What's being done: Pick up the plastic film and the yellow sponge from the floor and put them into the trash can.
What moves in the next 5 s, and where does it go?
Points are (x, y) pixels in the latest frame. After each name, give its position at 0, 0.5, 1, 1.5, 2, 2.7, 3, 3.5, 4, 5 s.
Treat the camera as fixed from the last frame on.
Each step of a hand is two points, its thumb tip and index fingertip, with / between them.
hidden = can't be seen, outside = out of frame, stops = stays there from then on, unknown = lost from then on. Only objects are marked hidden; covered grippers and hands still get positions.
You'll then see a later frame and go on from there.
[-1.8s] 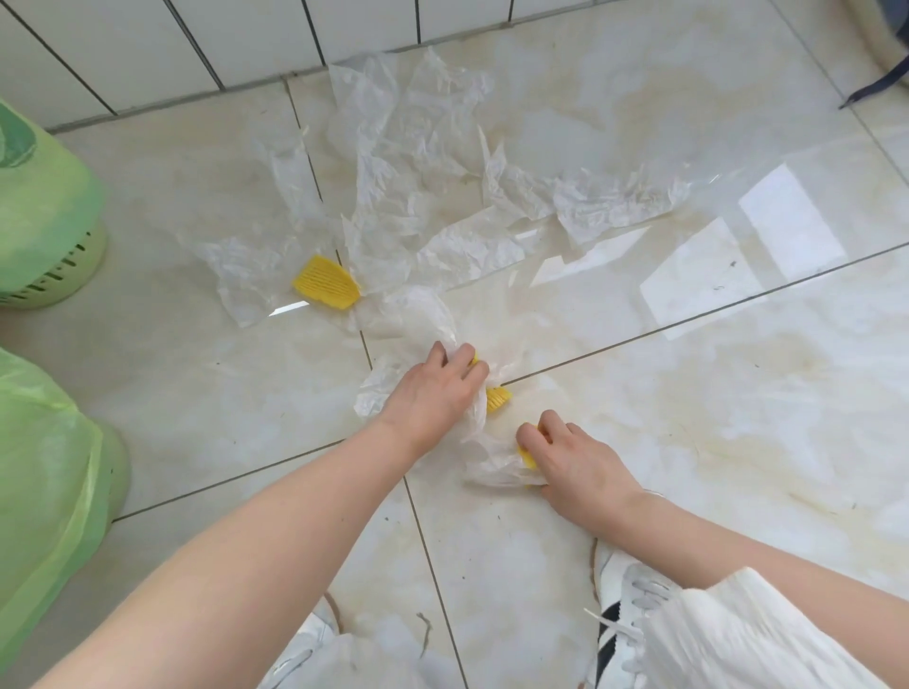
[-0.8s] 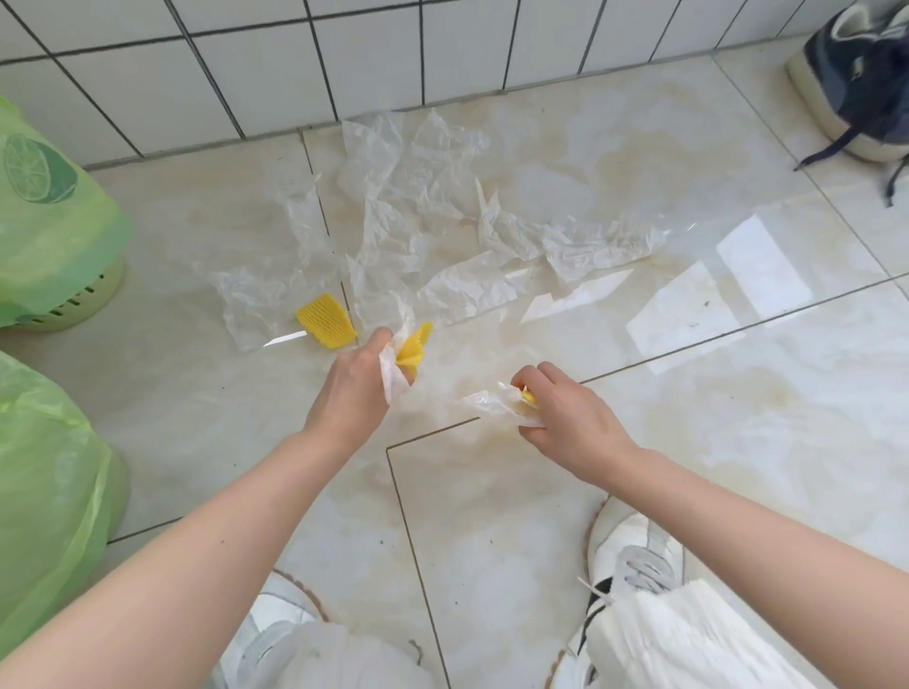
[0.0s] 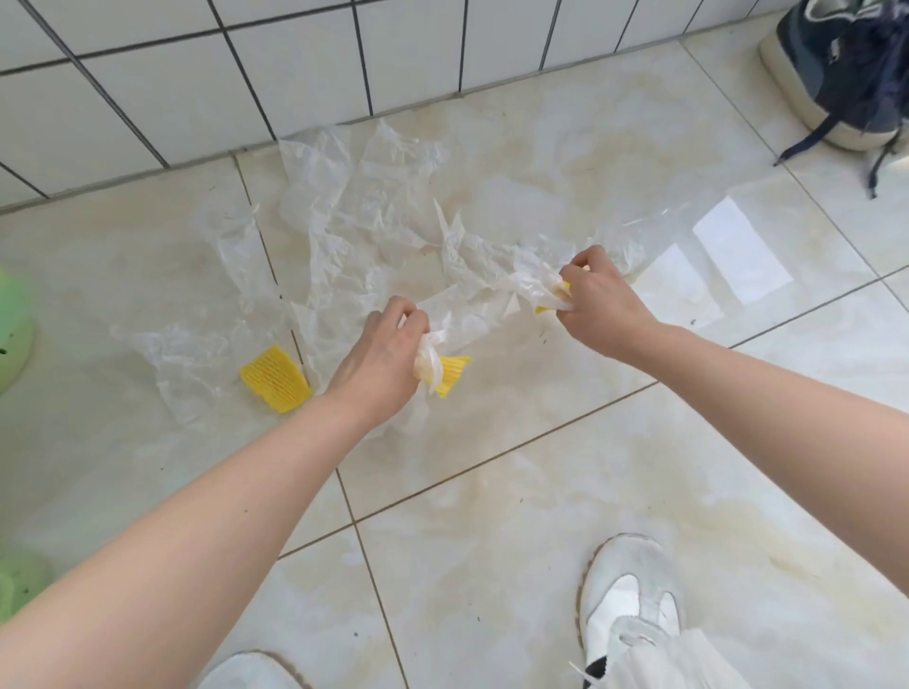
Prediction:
yellow sponge with plastic film: (443, 372) (451, 390) (477, 421) (378, 409) (191, 377) (223, 381) (213, 377) (87, 338) outside outside
yellow sponge with plastic film: (554, 290) (553, 297) (550, 327) (484, 380) (384, 350) (339, 330) (348, 326) (248, 252) outside outside
left hand: (394, 358)/(418, 333) (422, 376)/(448, 322) (432, 400)/(460, 373) (349, 408)/(363, 382) (182, 386)/(174, 347) (202, 400)/(190, 367) (210, 393)/(189, 382) (104, 357)/(66, 354) outside outside
right hand: (570, 303)/(570, 294) (569, 307)/(553, 296) (581, 330)/(561, 319) (505, 386)/(480, 368) (407, 355)/(376, 329) (356, 332)/(351, 305) (353, 339)/(361, 312) (242, 289)/(263, 274) outside outside

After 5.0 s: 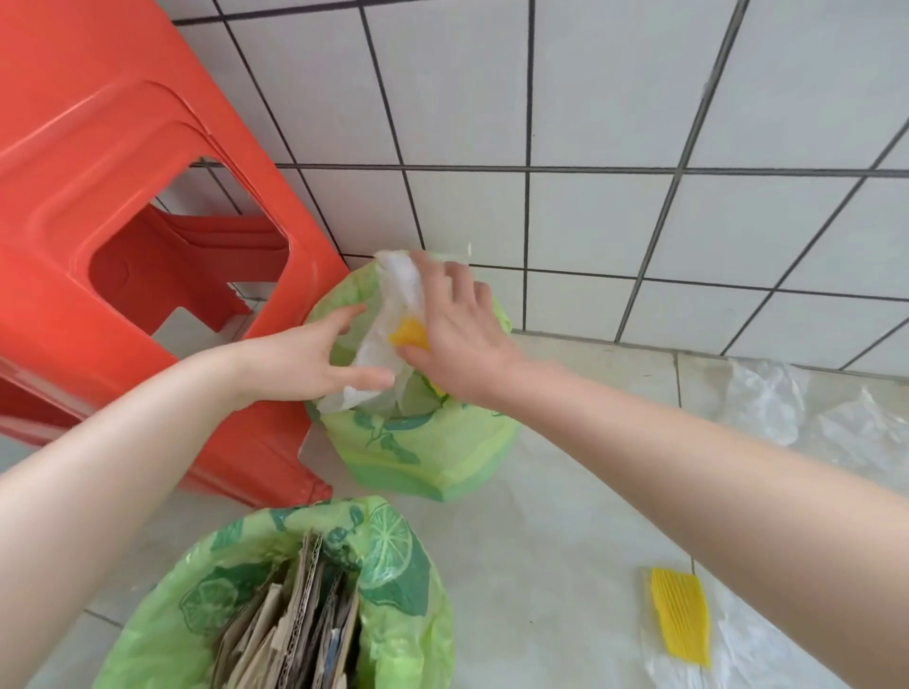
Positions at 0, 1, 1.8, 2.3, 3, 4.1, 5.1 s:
yellow sponge with plastic film: (409, 331) (432, 406) (438, 399) (442, 394) hidden hidden hidden
yellow mesh sponge: (680, 615) (680, 615) (680, 615) (701, 624) (668, 596) (694, 462) (697, 470)
crumpled clear plastic film: (831, 433) (831, 433) (831, 433) (831, 433) (831, 433) (802, 481) (804, 480)
left hand: (395, 380)/(369, 302) (429, 424)/(423, 416) (612, 373)/(622, 357) (716, 619)/(707, 579) (657, 613)/(668, 588) (678, 462)/(688, 446) (661, 469)/(684, 466)
right hand: (401, 342)/(417, 249) (456, 381)/(439, 351) (680, 430)/(657, 405) (842, 671)/(813, 627) outside (806, 553)/(785, 520) (891, 521)/(836, 493)

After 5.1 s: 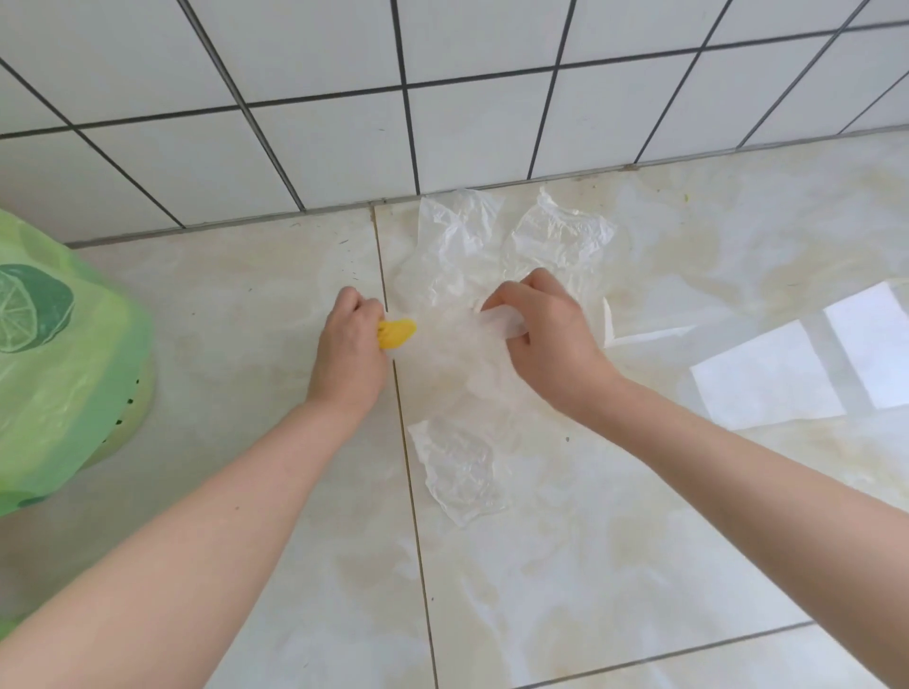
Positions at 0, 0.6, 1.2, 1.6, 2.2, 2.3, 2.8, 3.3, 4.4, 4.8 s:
yellow mesh sponge: (395, 334) (475, 304) (436, 334) (400, 337) (426, 487) (424, 490) (428, 490) (200, 490) outside outside
crumpled clear plastic film: (497, 305) (546, 264) (558, 278) (524, 356) (475, 414) (469, 418) (474, 431) (357, 443) outside outside
left hand: (348, 348)/(374, 335) (433, 311)/(475, 261) (417, 341)/(411, 329) (406, 348)/(390, 358) (438, 512)/(436, 439) (428, 519)/(428, 449) (419, 506)/(411, 487) (231, 507)/(197, 529) outside outside
right hand: (533, 323)/(490, 312) (531, 345)/(561, 275) (588, 328)/(580, 309) (590, 384)/(584, 386) (477, 514)/(491, 415) (488, 495)/(478, 408) (514, 433)/(496, 417) (437, 408)/(413, 399) outside outside

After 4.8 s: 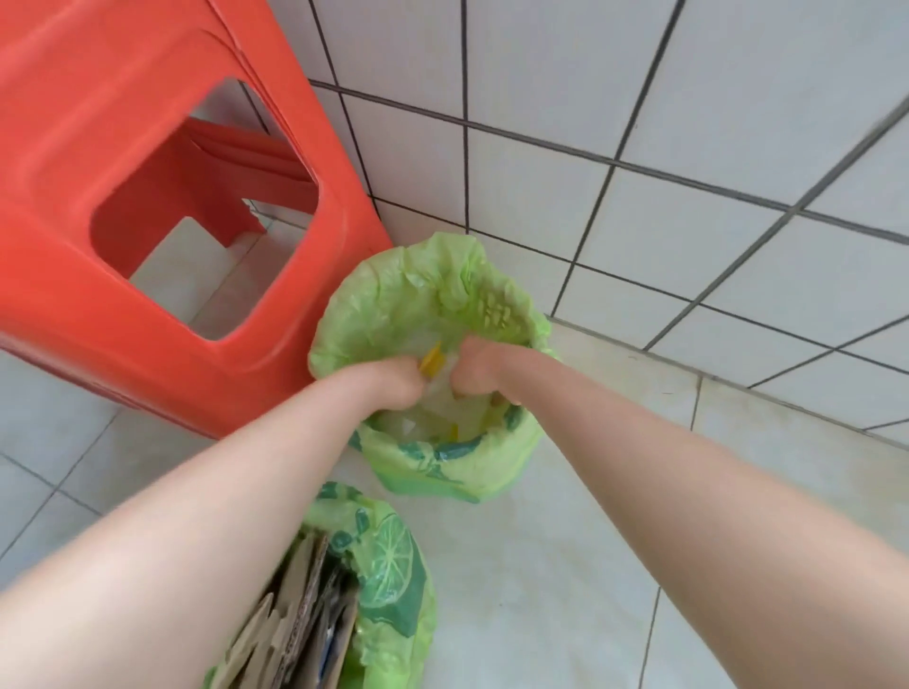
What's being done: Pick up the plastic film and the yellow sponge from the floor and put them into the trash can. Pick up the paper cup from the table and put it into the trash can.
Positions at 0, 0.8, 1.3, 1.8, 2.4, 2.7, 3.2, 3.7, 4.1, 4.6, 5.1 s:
yellow mesh sponge: (432, 361) (408, 342) stops
crumpled clear plastic film: (447, 398) (410, 375) stops

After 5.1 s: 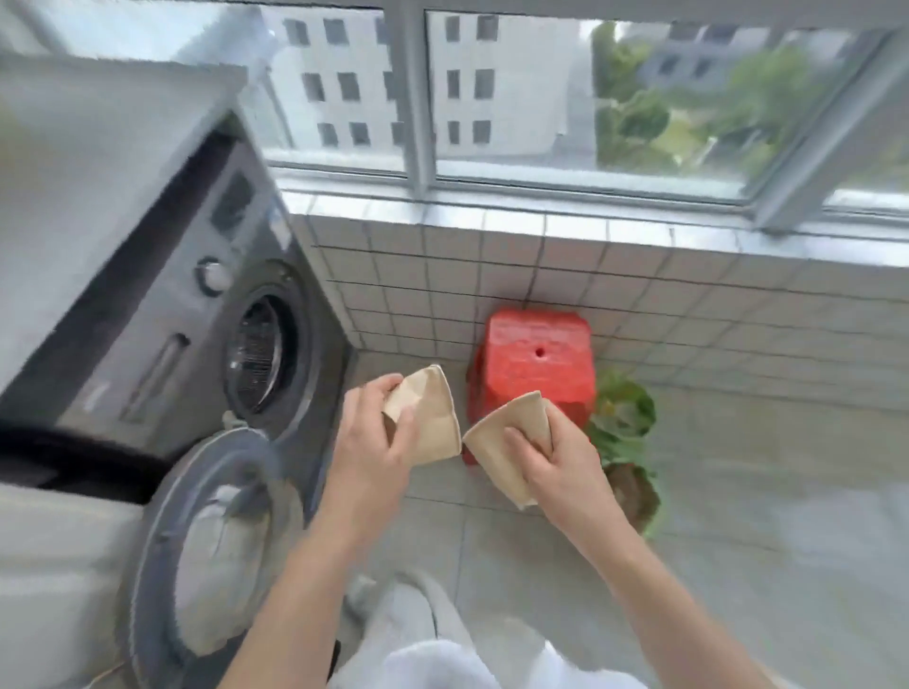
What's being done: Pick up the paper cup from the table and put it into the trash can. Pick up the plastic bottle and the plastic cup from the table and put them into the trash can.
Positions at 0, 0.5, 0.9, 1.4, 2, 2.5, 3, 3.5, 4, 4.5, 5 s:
crushed brown paper cup: (425, 415) (665, 442) (670, 436) (611, 469) (601, 488) stops
crushed brown paper cup: (510, 446) (743, 503) (740, 480) (646, 489) (625, 512) stops
left hand: (407, 403)/(403, 374) (671, 449)/(659, 432) (682, 430)/(667, 423) (616, 465)/(605, 464) (612, 480)/(597, 475) (627, 473)/(622, 474) (657, 433)/(666, 429) (459, 460)/(464, 449) (121, 572)/(117, 556) outside outside
right hand: (512, 434)/(510, 437) (760, 496)/(763, 494) (747, 460)/(754, 471) (655, 485)/(661, 485) (639, 506)/(644, 504) (674, 501)/(672, 498) (686, 451)/(678, 445) (528, 426)/(521, 420) (256, 459)/(245, 452) outside outside

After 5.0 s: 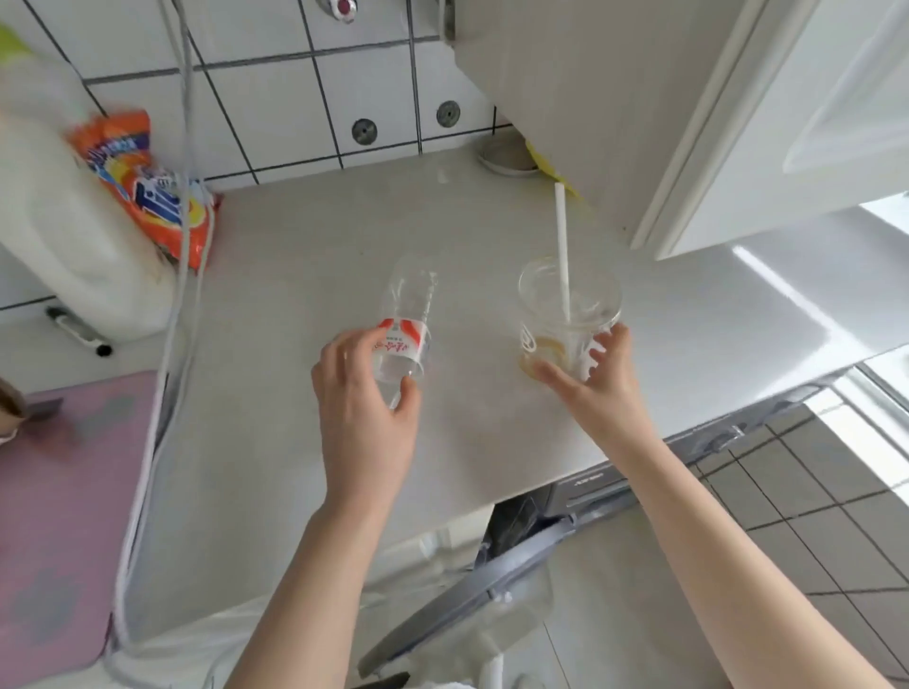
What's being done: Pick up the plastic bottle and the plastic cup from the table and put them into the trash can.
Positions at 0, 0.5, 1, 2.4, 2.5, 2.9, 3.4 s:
clear plastic bottle with red label: (403, 335) (418, 336) (456, 353) outside outside outside outside
clear plastic cup with straw: (562, 321) (551, 325) (589, 401) hidden hidden hidden outside
left hand: (403, 381)/(383, 335) (431, 363)/(400, 316) (466, 389)/(443, 334) outside outside outside outside
right hand: (528, 363)/(587, 315) (509, 350)/(562, 307) (540, 432)/(608, 373) unknown

